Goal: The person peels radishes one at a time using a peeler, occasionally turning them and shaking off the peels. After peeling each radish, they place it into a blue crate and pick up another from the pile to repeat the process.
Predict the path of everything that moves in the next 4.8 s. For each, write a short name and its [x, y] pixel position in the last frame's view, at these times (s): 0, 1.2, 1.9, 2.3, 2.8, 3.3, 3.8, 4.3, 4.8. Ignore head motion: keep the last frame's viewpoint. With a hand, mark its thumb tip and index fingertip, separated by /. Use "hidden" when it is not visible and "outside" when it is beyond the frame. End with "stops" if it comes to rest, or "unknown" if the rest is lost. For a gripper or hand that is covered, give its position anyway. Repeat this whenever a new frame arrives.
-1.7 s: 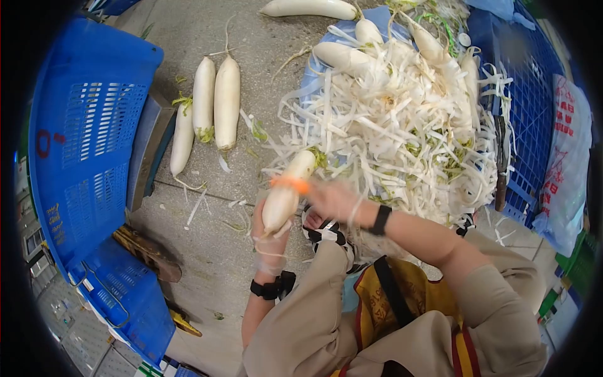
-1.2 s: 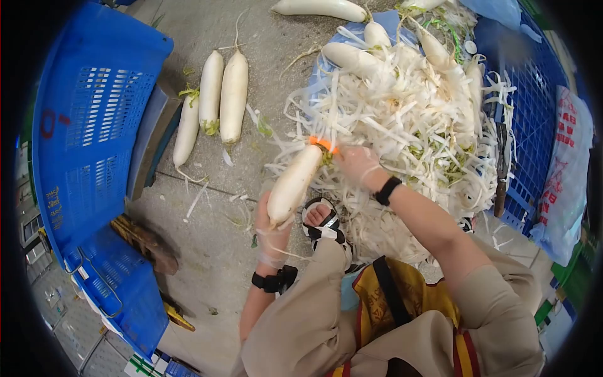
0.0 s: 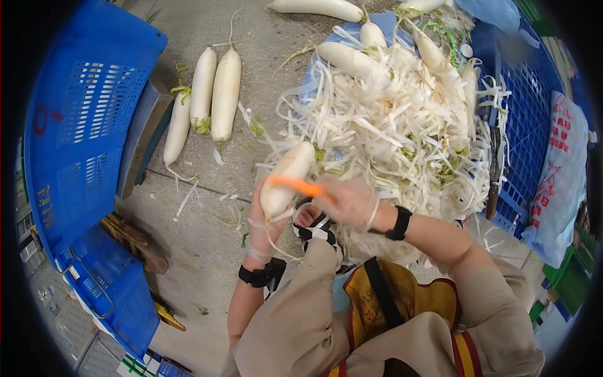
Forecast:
orange peeler: [300, 186] [320, 144] [308, 154] [287, 204] [321, 143] [304, 178] [302, 168] [325, 143] [306, 169]
left hand: [291, 207]/[267, 178] [287, 193]/[262, 172] [295, 197]/[274, 172] [292, 204]/[272, 174] [290, 204]/[270, 175] [292, 202]/[275, 176] [293, 199]/[276, 172] [296, 203]/[274, 177] [300, 204]/[284, 177]
right hand: [320, 200]/[321, 193] [331, 157]/[333, 149] [321, 171]/[325, 169] [312, 198]/[311, 190] [322, 168]/[326, 164] [323, 175]/[325, 174] [322, 178]/[325, 174] [332, 153]/[336, 154] [325, 176]/[330, 176]

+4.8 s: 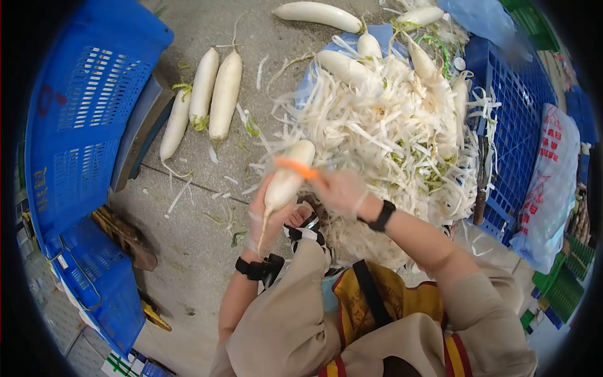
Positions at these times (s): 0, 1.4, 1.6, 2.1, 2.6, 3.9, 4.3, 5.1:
orange peeler: [300, 169] [305, 157] [308, 156] [321, 144] [312, 149] [302, 159] [295, 170] [311, 151]
left hand: [293, 201]/[279, 174] [294, 202]/[278, 177] [291, 202]/[275, 179] [287, 193]/[266, 175] [291, 198]/[273, 181] [283, 196]/[264, 180] [290, 199]/[276, 180] [285, 200]/[268, 179]
right hand: [318, 176]/[322, 177] [321, 168]/[326, 170] [324, 168]/[332, 171] [330, 155]/[335, 157] [321, 168]/[326, 167] [318, 172]/[323, 171] [314, 180]/[320, 180] [323, 160]/[328, 169]

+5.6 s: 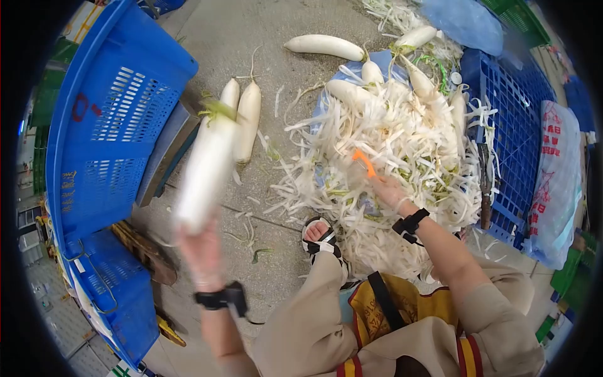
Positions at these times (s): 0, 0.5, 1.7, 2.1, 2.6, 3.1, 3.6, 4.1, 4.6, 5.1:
orange peeler: [365, 163] [368, 172] [357, 193] [319, 173] [309, 205] [300, 214] [332, 179] [320, 179] [297, 181] [317, 187]
slender curved white radish: [202, 147] [202, 147] [221, 196] [310, 193] [306, 195] [303, 199] [301, 208] [304, 209] [305, 209] [302, 203]
left hand: [183, 215]/[184, 198] [156, 131]/[157, 121] [205, 197]/[199, 206] [297, 215]/[294, 212] [310, 218]/[290, 197] [303, 221]/[285, 204] [299, 234]/[283, 214] [298, 239]/[289, 214] [313, 224]/[291, 197] [309, 221]/[289, 199]
right hand: [372, 179]/[372, 184] [376, 188]/[379, 193] [364, 209]/[367, 208] [329, 186]/[325, 175] [325, 213]/[322, 208] [323, 214]/[321, 208] [335, 191]/[338, 196] [329, 194]/[334, 194] [314, 191]/[311, 187] [332, 204]/[333, 202]

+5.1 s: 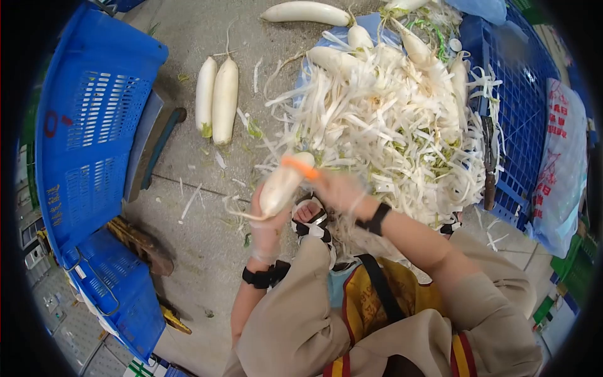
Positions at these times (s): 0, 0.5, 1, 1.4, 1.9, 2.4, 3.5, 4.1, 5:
orange peeler: [301, 167] [320, 151] [314, 159] [310, 159] [321, 153] [288, 212] [298, 189] [314, 153] [286, 214]
slender curved white radish: [284, 186] [289, 187] [286, 189] [290, 189] [290, 188] [293, 188] [295, 192] [282, 188] [286, 187]
left hand: [291, 206]/[269, 183] [293, 214]/[271, 187] [287, 220]/[267, 193] [298, 213]/[276, 186] [294, 214]/[275, 188] [299, 214]/[280, 189] [302, 216]/[286, 192] [269, 216]/[267, 199] [280, 216]/[271, 196]
right hand: [318, 185]/[319, 182] [325, 162]/[331, 165] [324, 171]/[328, 173] [320, 174]/[328, 173] [325, 165]/[331, 169] [309, 213]/[316, 212] [319, 192]/[320, 187] [323, 168]/[327, 170] [308, 208]/[313, 206]

